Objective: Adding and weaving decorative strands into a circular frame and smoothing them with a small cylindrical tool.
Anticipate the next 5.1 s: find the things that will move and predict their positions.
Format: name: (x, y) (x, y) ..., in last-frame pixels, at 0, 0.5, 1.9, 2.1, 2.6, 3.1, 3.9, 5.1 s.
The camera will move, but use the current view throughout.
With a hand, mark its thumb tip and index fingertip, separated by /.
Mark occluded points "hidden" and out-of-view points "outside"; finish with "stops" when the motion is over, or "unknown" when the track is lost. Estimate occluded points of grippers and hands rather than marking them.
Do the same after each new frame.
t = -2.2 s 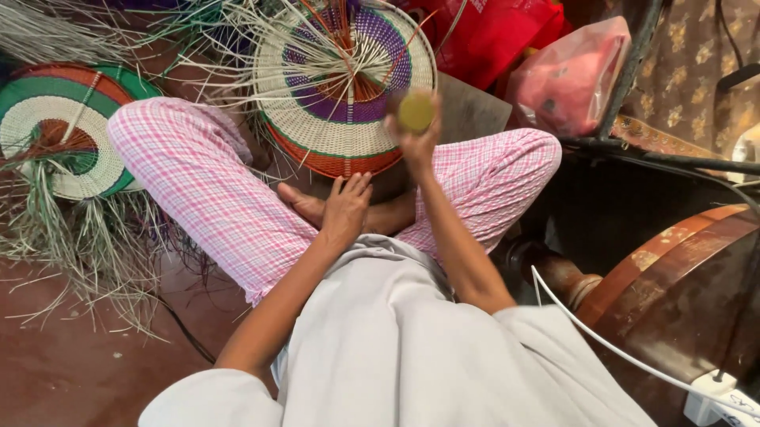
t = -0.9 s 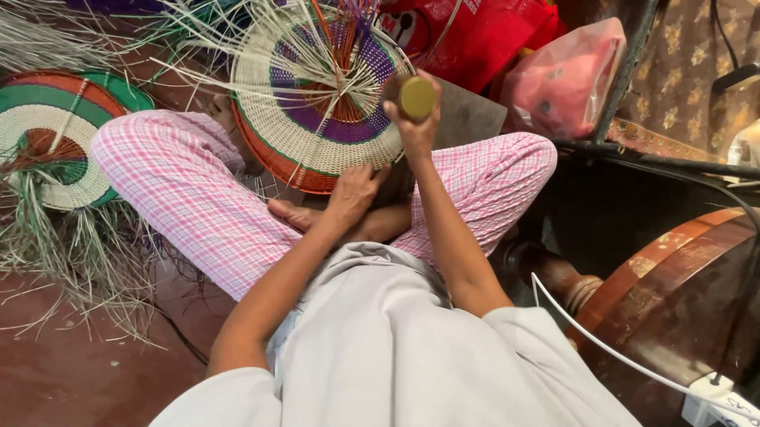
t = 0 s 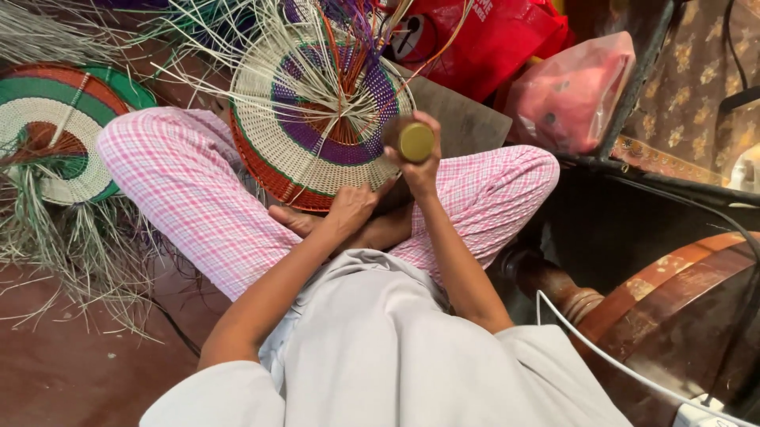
glass jar with gold lid: (411, 140) (414, 139) (407, 152) (412, 108) (418, 90) (397, 160) (428, 125) (415, 141)
purple, cream and orange woven disc: (323, 116) (321, 113) (322, 114) (321, 111) (324, 104) (341, 90) (360, 79) (357, 89)
left hand: (370, 194)/(390, 183) (367, 194)/(392, 176) (374, 192)/(394, 180) (372, 191)/(394, 175) (381, 193)/(397, 171) (367, 220)/(378, 197) (385, 220)/(394, 196) (379, 215)/(389, 196)
right hand: (382, 145)/(416, 111) (387, 141)/(418, 111) (380, 156)/(415, 123) (382, 122)/(416, 90) (391, 103)/(422, 71) (372, 165)/(407, 136) (401, 137)/(438, 104) (391, 141)/(424, 117)

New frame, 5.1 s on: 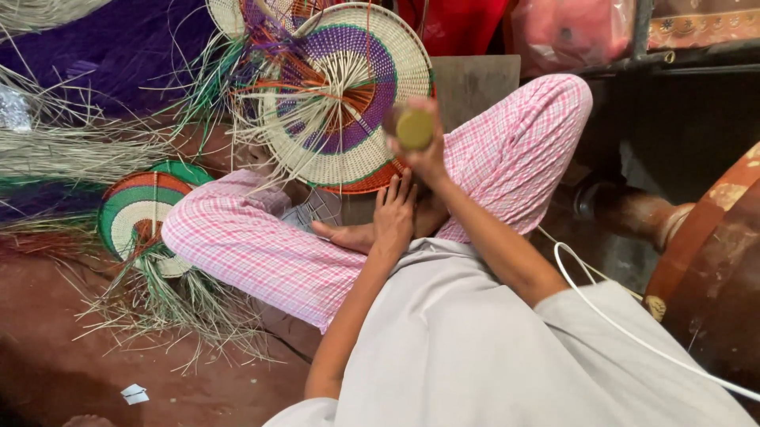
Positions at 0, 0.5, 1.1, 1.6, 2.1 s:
glass jar with gold lid: (410, 127) (428, 129) (465, 125) (459, 125) (447, 132)
purple, cream and orange woven disc: (349, 97) (351, 111) (340, 97) (283, 67) (247, 69)
left hand: (412, 205)/(415, 184) (376, 138)/(364, 70) (287, 82)/(264, 67) (243, 120)/(240, 127) (241, 137)/(242, 135)
right hand: (387, 136)/(410, 100) (408, 138)/(428, 105) (449, 136)/(469, 103) (449, 134)/(466, 103) (441, 139)/(448, 112)

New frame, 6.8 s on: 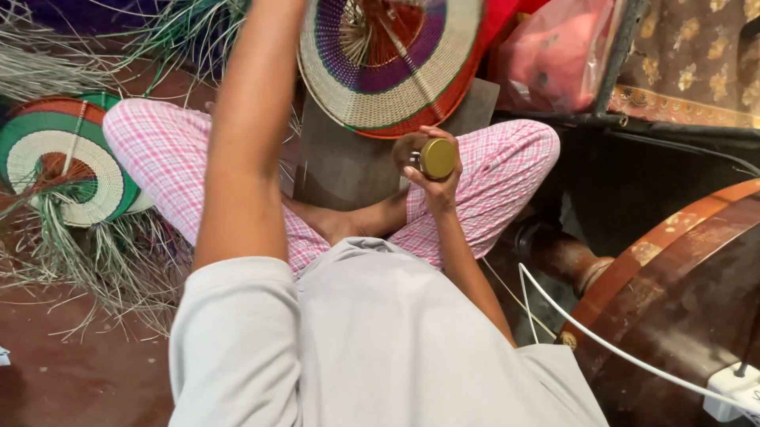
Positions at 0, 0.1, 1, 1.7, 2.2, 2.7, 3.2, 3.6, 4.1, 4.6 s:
glass jar with gold lid: (427, 157) (430, 160) (405, 143) (343, 78) (338, 107) (323, 76) (338, 108) (336, 111) (341, 112) (357, 118)
purple, cream and orange woven disc: hidden (387, 45) (398, 89) (398, 78) (390, 67) (391, 76) (399, 89) (398, 90) (396, 85) (396, 81)
right hand: (401, 169)/(430, 133) (404, 170)/(433, 136) (381, 153)/(408, 119) (315, 90)/(342, 50) (313, 119)/(337, 83) (298, 91)/(322, 51) (310, 121)/(334, 83) (312, 127)/(335, 88) (318, 127)/(343, 83) (332, 129)/(360, 95)

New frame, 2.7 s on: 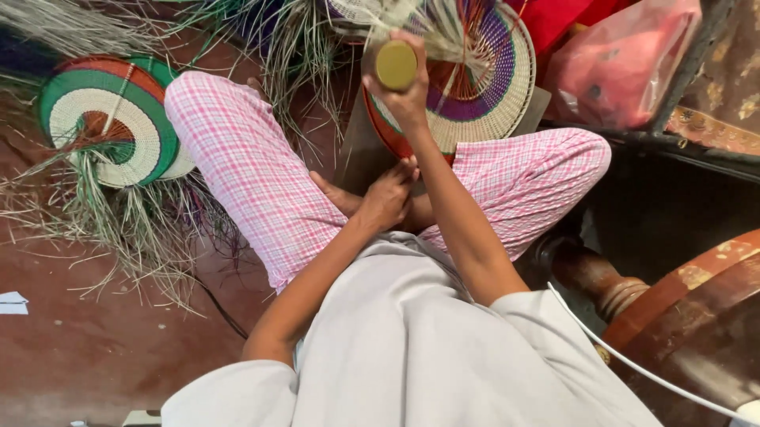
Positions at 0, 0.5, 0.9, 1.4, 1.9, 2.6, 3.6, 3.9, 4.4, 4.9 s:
glass jar with gold lid: (392, 64) (399, 98) (396, 101) (402, 103) (418, 110) (412, 86) (402, 87) (408, 148) (398, 132) (399, 127)
purple, cream and orange woven disc: (450, 71) (455, 86) (454, 86) (452, 81) (453, 77) (450, 72) (445, 81) (441, 82) (442, 85) (449, 93)
left hand: (408, 197)/(419, 168) (438, 224)/(430, 195) (436, 227)/(429, 193) (430, 226)/(430, 193) (435, 225)/(433, 189) (436, 222)/(428, 185) (435, 220)/(425, 185) (433, 216)/(424, 193) (438, 218)/(423, 199) (423, 217)/(425, 191)
right hand: (364, 76)/(396, 39) (369, 108)/(400, 72) (370, 114)/(399, 77) (377, 115)/(409, 73) (391, 118)/(425, 87) (384, 99)/(418, 61) (374, 99)/(407, 57) (387, 163)/(409, 128) (371, 150)/(396, 107) (371, 144)/(398, 102)

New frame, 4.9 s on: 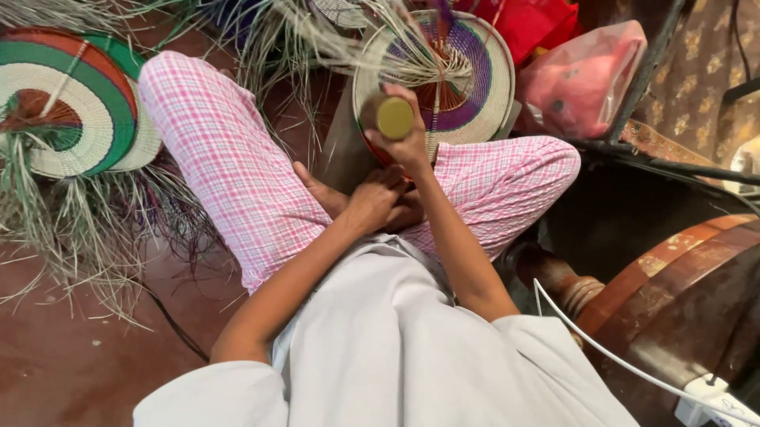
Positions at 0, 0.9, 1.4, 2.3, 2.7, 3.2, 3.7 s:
glass jar with gold lid: (389, 116) (387, 91) (387, 113) (407, 129) (399, 102) (399, 107) (399, 119)
purple, cream and orange woven disc: (435, 90) (430, 82) (429, 79) (432, 81) (432, 82) (430, 79) (432, 72)
right hand: (360, 132)/(389, 91) (361, 101)/(393, 66) (360, 123)/(392, 89) (379, 142)/(410, 104) (371, 114)/(400, 75) (376, 119)/(400, 81) (378, 134)/(401, 95)

